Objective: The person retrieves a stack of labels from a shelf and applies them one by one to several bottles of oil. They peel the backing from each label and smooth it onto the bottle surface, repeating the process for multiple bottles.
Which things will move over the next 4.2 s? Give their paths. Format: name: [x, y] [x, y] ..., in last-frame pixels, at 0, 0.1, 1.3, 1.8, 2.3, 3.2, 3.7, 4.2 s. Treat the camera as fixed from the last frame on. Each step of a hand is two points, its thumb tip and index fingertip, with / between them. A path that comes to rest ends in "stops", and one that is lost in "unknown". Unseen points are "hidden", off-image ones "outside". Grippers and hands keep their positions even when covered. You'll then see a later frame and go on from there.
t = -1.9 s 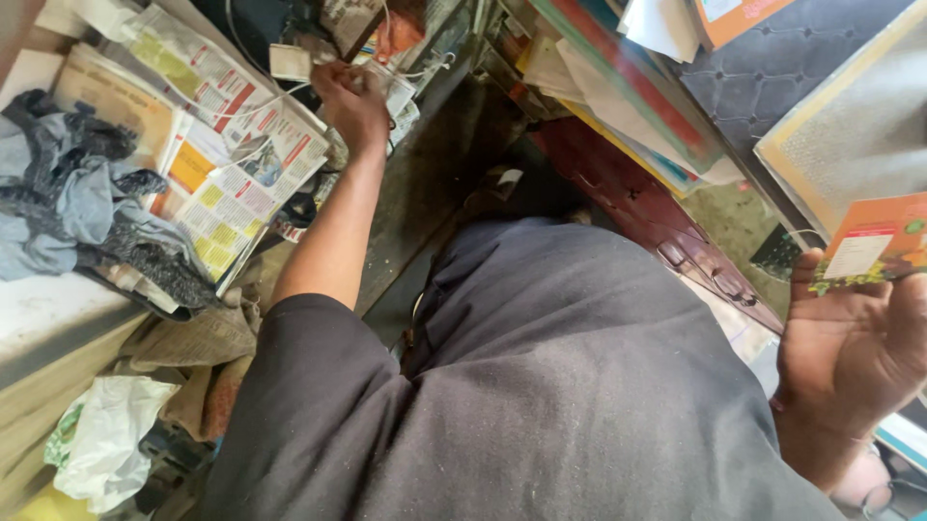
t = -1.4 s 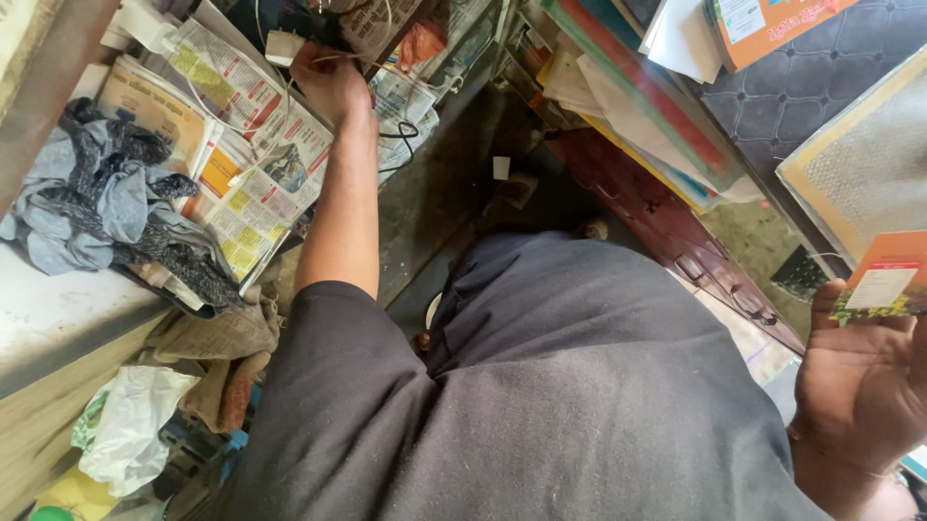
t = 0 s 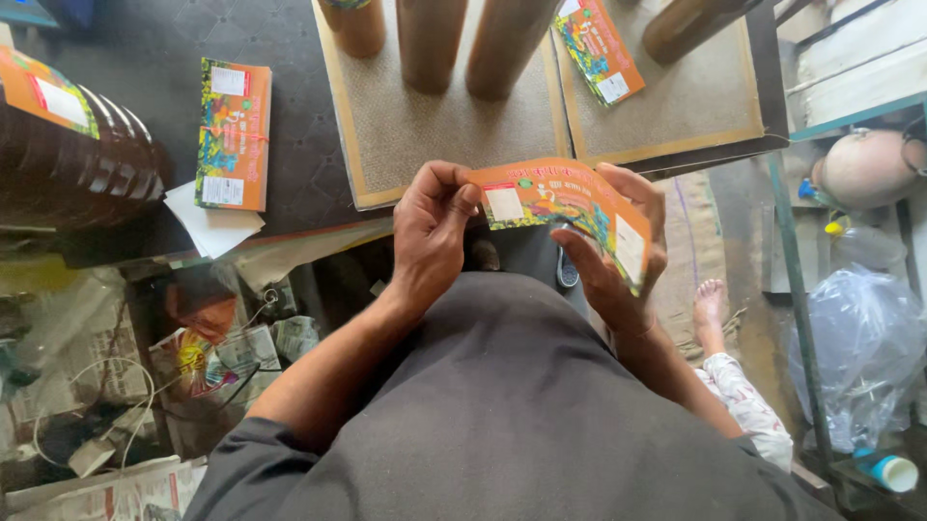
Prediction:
orange printed label: [562, 203] [557, 176] [524, 79] [505, 71] [553, 54] [523, 42] [472, 19] [447, 29]
tall bottle of oil: [507, 43] [507, 43] [507, 43] [507, 43] [507, 43] [507, 43] outside outside
left hand: [471, 182]/[470, 182] [478, 159]/[474, 165] [466, 63]/[463, 83] [464, 54]/[461, 66] [477, 43]/[459, 50] [553, 143]/[543, 93] [492, 88]/[433, 8] [437, 70]/[406, 30]
right hand: [561, 234]/[587, 197] [597, 198]/[610, 176] unknown

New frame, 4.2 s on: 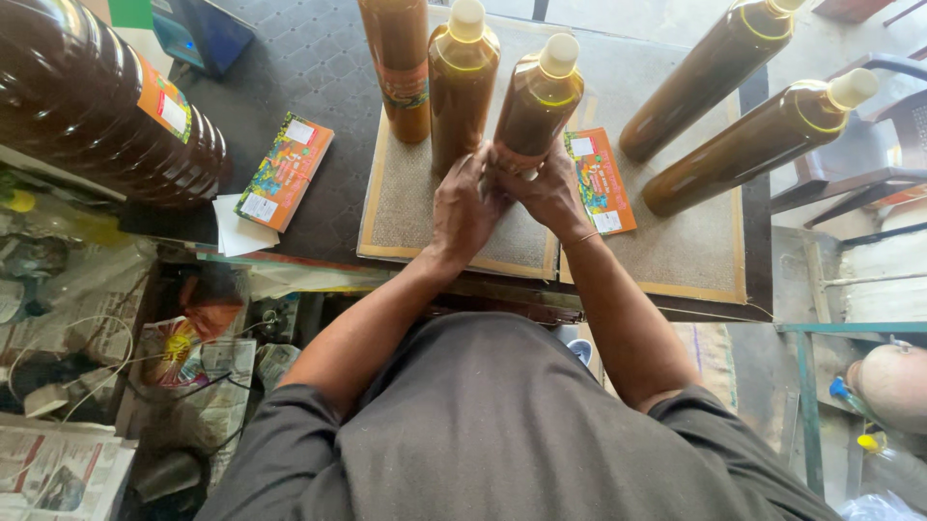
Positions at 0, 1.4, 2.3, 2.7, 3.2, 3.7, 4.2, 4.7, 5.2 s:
orange printed label: [519, 156] [580, 110] stops
orange printed label: [600, 181] [631, 158] [643, 177] [618, 230] [578, 290] [579, 263] [614, 264] [599, 267] [581, 289]
tall bottle of oil: [535, 110] [612, 133] stops
tall bottle of oil: [461, 87] [521, 136] [553, 148] stops
left hand: [502, 184]/[485, 150] [535, 194]/[482, 142] [516, 235]/[504, 201] [566, 252]/[572, 256] [582, 284]/[586, 278] [589, 277]/[568, 257] [580, 284]/[567, 270] [577, 248]/[591, 251] [576, 269]/[583, 243]
right hand: [494, 168]/[523, 127] [615, 204]/[644, 197] [655, 205]/[674, 207] [635, 264]/[654, 250] [614, 271]/[613, 252] [592, 297]/[591, 272] [682, 264]/[676, 265] [623, 287]/[624, 292] [622, 285]/[634, 279]

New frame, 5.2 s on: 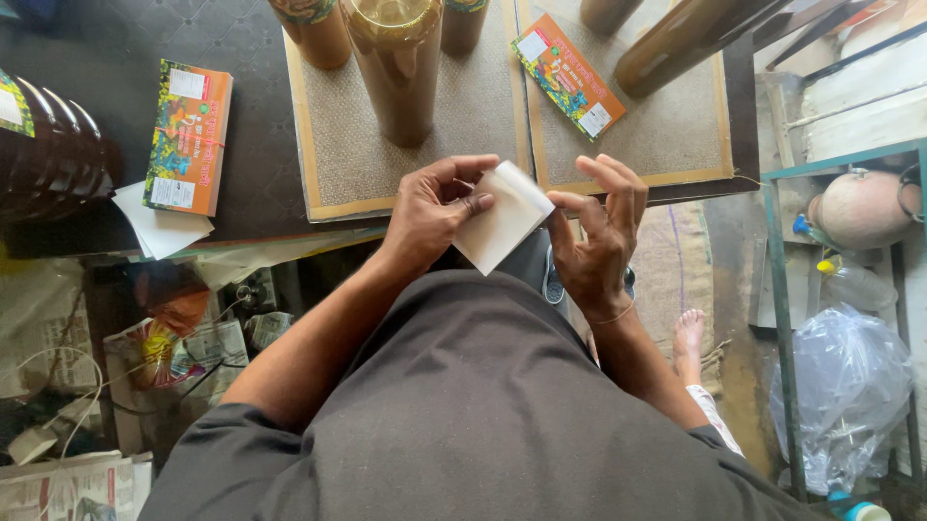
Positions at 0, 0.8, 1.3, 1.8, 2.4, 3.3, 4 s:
orange printed label: [503, 217] [501, 242] [500, 166] [517, 173] [572, 161] [514, 123] [480, 72]
white backing paper: hidden [483, 234] [101, 201] [130, 174] [206, 190] stops
left hand: [493, 196]/[496, 165] [475, 221]/[465, 224] [102, 177]/[86, 184] [147, 146]/[118, 148] [474, 180]/[473, 175] [404, 137]/[398, 142] [388, 80]/[378, 89]
right hand: [542, 205]/[553, 196] [538, 204]/[544, 187] [560, 152]/[564, 144] [564, 186]/[564, 165] [549, 200]/[546, 190] [563, 97]/[572, 100] [549, 39]/[554, 46]

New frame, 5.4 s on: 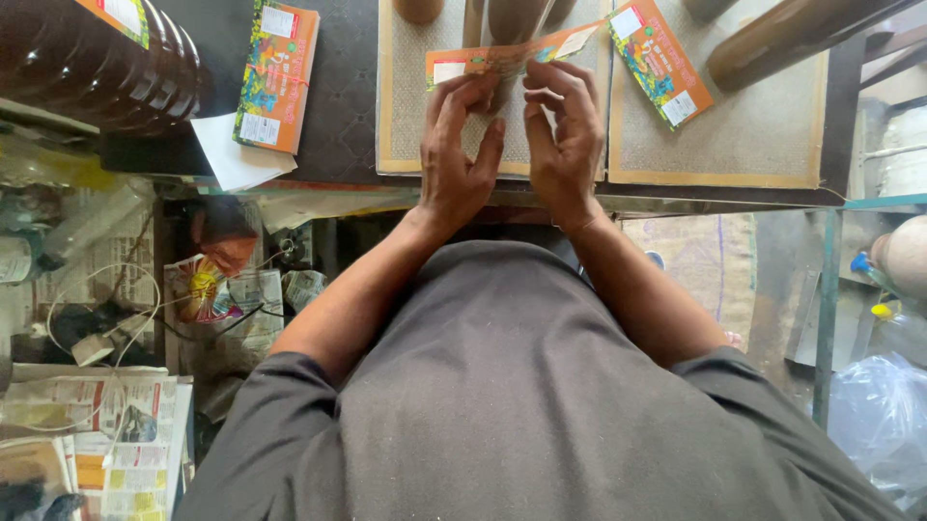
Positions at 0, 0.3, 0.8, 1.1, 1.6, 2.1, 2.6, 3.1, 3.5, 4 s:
orange printed label: [507, 59] [499, 69] [476, 86] [444, 57] [461, 57] stops
orange printed label: [659, 62] [659, 62] [659, 62] [616, 70] [636, 62] [540, 177] [547, 196] [537, 199] [529, 191] [526, 192]
tall bottle of oil: [507, 32] [506, 35] [479, 34] [443, 29] [462, 71] stops
left hand: [497, 124]/[485, 84] [507, 105]/[460, 46] [488, 110]/[443, 59] [469, 94]/[414, 44] [444, 124]/[418, 98] [545, 181]/[548, 180] [556, 226]/[553, 192] [539, 209]/[519, 189] [537, 212]/[526, 187] [542, 216]/[534, 185]
right hand: [537, 106]/[541, 75] [516, 87]/[538, 33] [462, 119]/[485, 60] [590, 113]/[617, 98] [661, 94]/[663, 95] [601, 172]/[587, 176] [559, 204]/[557, 186] [559, 226]/[555, 186] [564, 214]/[570, 198] [559, 218]/[566, 202]

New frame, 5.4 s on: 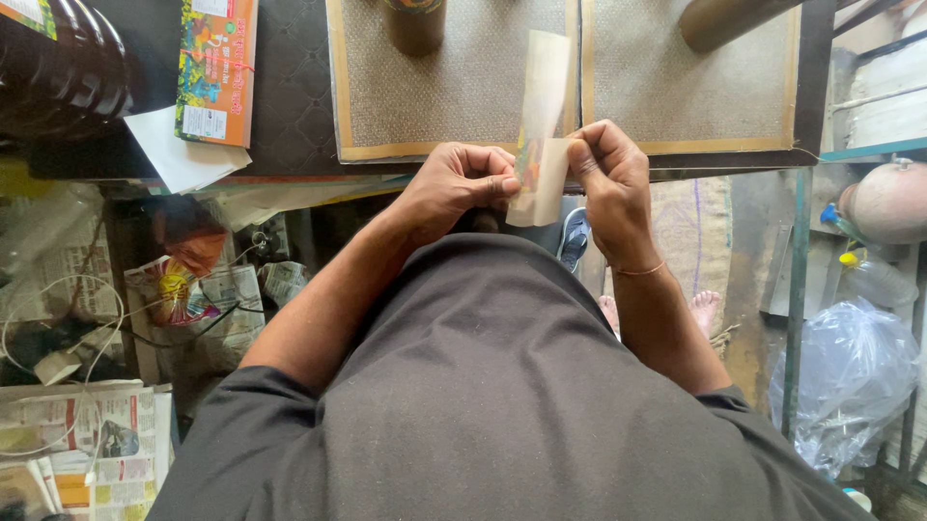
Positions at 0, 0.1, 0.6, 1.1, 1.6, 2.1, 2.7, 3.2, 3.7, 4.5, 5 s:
orange printed label: [542, 130] [530, 143] [533, 151] [549, 152] [511, 137] [434, 193] [244, 253] [178, 310] [227, 248] [453, 201] [560, 233]
white backing paper: hidden hidden hidden [573, 133] [577, 104] [656, 83] [355, 58] outside [352, 41] [306, 99] [306, 99]
left hand: [516, 181]/[510, 189] [515, 174]/[509, 182] [503, 142]/[531, 150] [508, 174]/[510, 172] [478, 147]/[500, 138] [357, 194]/[370, 183] [156, 306]/[162, 264] [144, 314]/[156, 273] [160, 236]/[165, 243] [359, 181]/[346, 184] [472, 175]/[465, 185]
right hand: [573, 139]/[559, 150] [575, 144]/[550, 147] [541, 176]/[539, 178] [565, 162]/[562, 169] [614, 142]/[563, 143] [678, 91]/[652, 97] [367, 24]/[372, 3] outside outside [533, 230]/[562, 235] [642, 247]/[644, 253]

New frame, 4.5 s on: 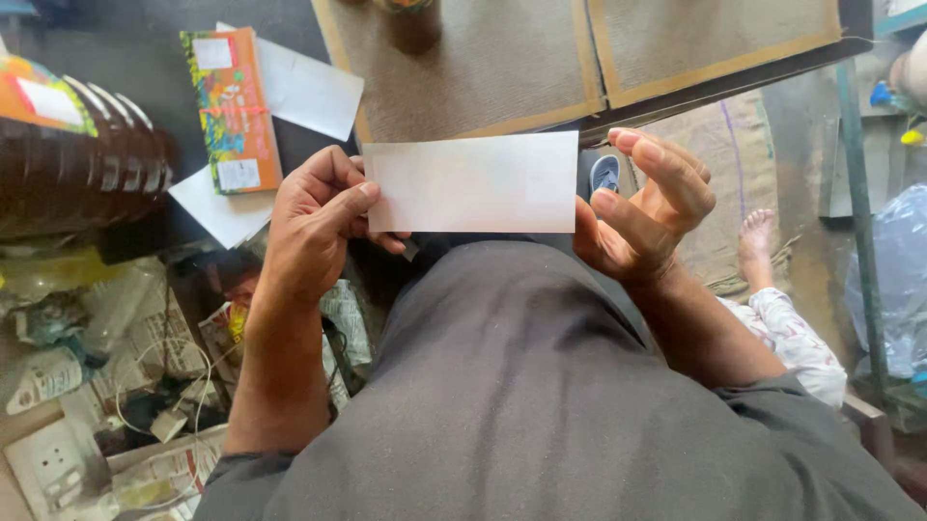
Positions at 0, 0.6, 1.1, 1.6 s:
orange printed label: [471, 182] [594, 192] [704, 128] [759, 20]
left hand: [370, 184]/[358, 190] [484, 150]/[480, 163] [631, 108]/[613, 93] [687, 5]/[669, 21]
right hand: [563, 195]/[596, 194] [694, 187]/[697, 193] [768, 149]/[782, 141] unknown

